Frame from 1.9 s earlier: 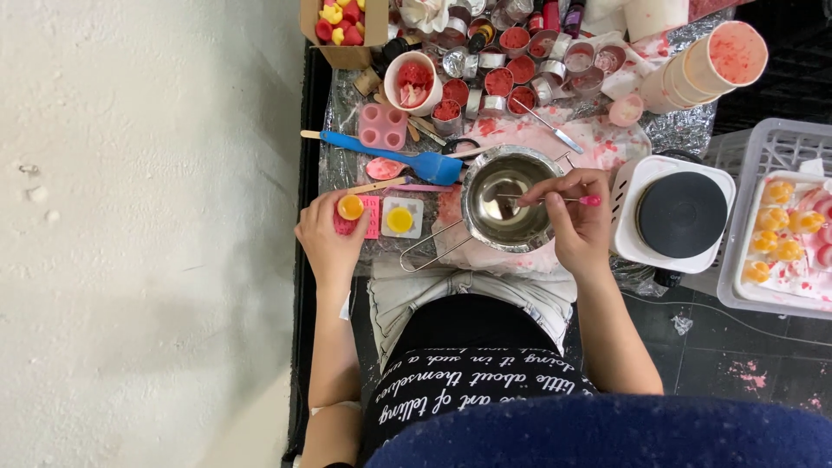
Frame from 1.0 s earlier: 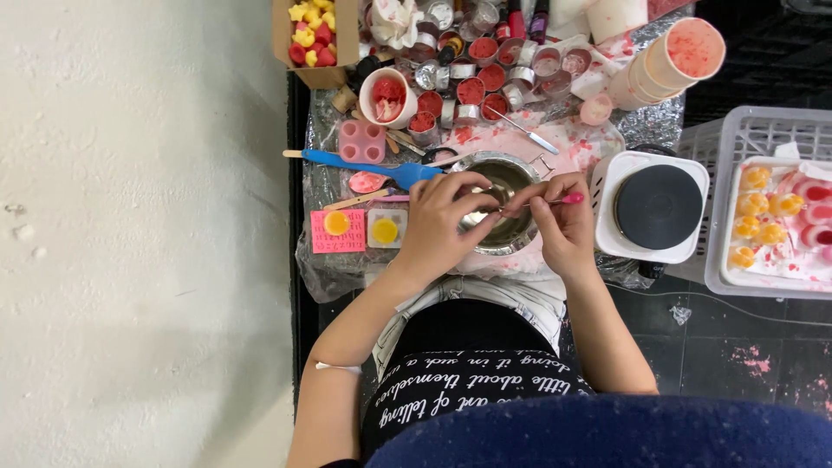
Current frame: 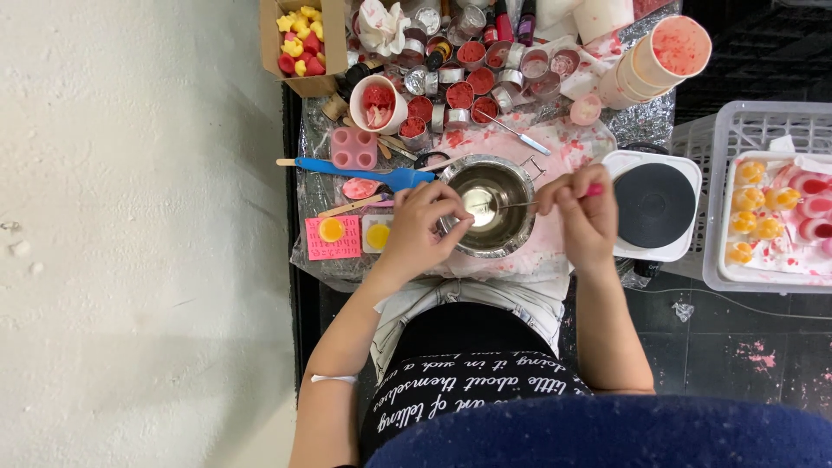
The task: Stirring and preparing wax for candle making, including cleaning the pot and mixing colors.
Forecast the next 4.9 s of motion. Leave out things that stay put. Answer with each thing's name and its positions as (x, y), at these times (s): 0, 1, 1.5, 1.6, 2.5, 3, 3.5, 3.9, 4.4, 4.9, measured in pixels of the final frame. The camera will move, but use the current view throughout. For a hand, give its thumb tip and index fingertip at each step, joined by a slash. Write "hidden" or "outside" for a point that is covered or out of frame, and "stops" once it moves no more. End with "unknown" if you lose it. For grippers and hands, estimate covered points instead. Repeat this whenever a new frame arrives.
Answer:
thin metal stirring tool with pink tip: (543, 200) (527, 195) (475, 154) (458, 137) (389, 87) (383, 87) (401, 69) (435, 102) (448, 155) (452, 186)
left hand: (470, 226)/(461, 224) (373, 104)/(364, 100) (458, 172)/(450, 160) (434, 152)/(427, 149) (353, 112)/(345, 116) (367, 108)/(361, 105) (355, 113)/(354, 105) (316, 158)/(319, 127) (343, 244)/(317, 211) (356, 230)/(333, 209)
right hand: (560, 192)/(572, 194) (521, 199)/(550, 186) (493, 139)/(494, 144) (478, 109)/(466, 125) (375, 84)/(398, 76) (374, 86)/(388, 81) (405, 53)/(407, 50) (445, 85)/(427, 105) (448, 161)/(437, 159) (444, 190)/(449, 183)

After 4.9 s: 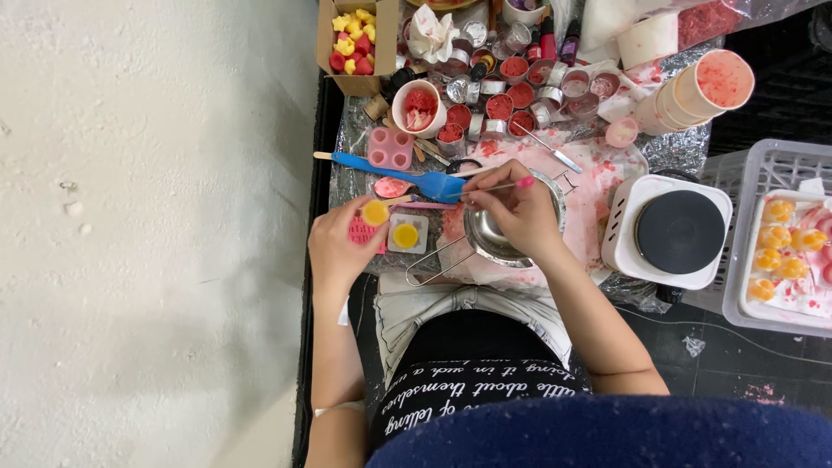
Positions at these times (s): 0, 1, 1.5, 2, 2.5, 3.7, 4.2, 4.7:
thin metal stirring tool with pink tip: (487, 189) (549, 211) stops
small round cup of yellow wax: (374, 213) (506, 212) stops
left hand: (388, 222)/(368, 198) (510, 230)/(494, 194) (508, 231)/(497, 198) stops
right hand: (479, 192)/(485, 185) (525, 206)/(539, 204) (534, 206)/(542, 207) (533, 211)/(542, 212) (529, 212)/(548, 203) (530, 207)/(545, 208) (529, 209)/(549, 209) (536, 204)/(546, 208)

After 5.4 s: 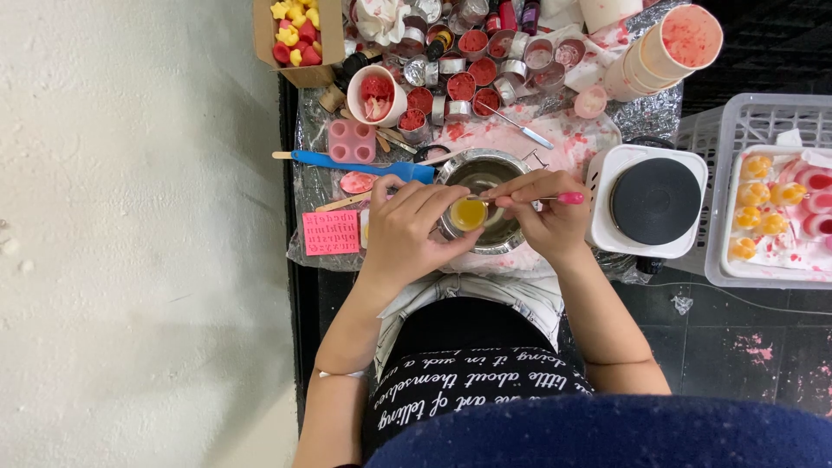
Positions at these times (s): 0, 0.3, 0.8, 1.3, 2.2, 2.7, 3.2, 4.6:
thin metal stirring tool with pink tip: (529, 199) (531, 199) (526, 199) (524, 198) (546, 187) (513, 189) (491, 197) (549, 123)
small round cup of yellow wax: (468, 212) (468, 211) (470, 212) (470, 212) (468, 210) (471, 214) (474, 217) (505, 141)
left hand: (479, 227)/(462, 193) (479, 225)/(463, 192) (480, 227)/(464, 192) (480, 227)/(463, 193) (478, 224)/(462, 189) (480, 227)/(469, 182) (483, 232)/(471, 184) (396, 108)/(383, 109)
right hand: (501, 195)/(522, 191) (507, 192)/(529, 188) (501, 194)/(519, 192) (498, 195)/(518, 193) (526, 182)/(545, 176) (503, 191)/(497, 185) (478, 204)/(482, 188) (533, 133)/(518, 140)

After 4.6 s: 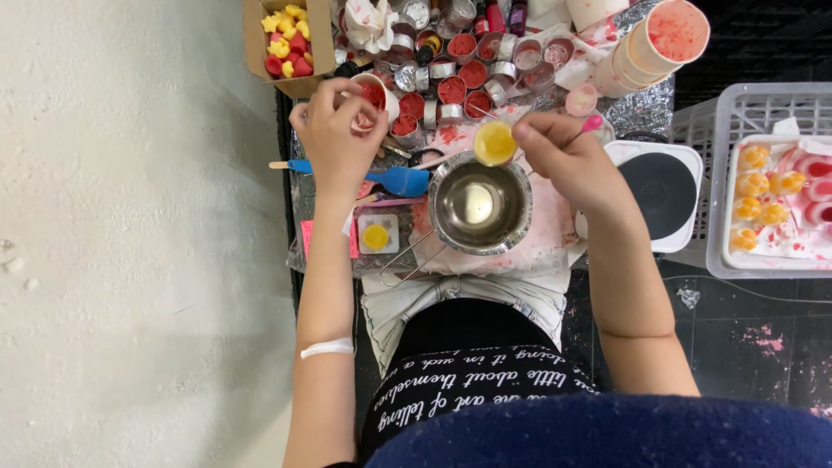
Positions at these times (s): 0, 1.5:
thin metal stirring tool with pink tip: (536, 124) (491, 173)
small round cup of yellow wax: (494, 143) (470, 199)
left hand: (388, 115)/(375, 117) (482, 223)/(468, 172)
right hand: (521, 134)/(507, 141) (494, 174)/(496, 161)

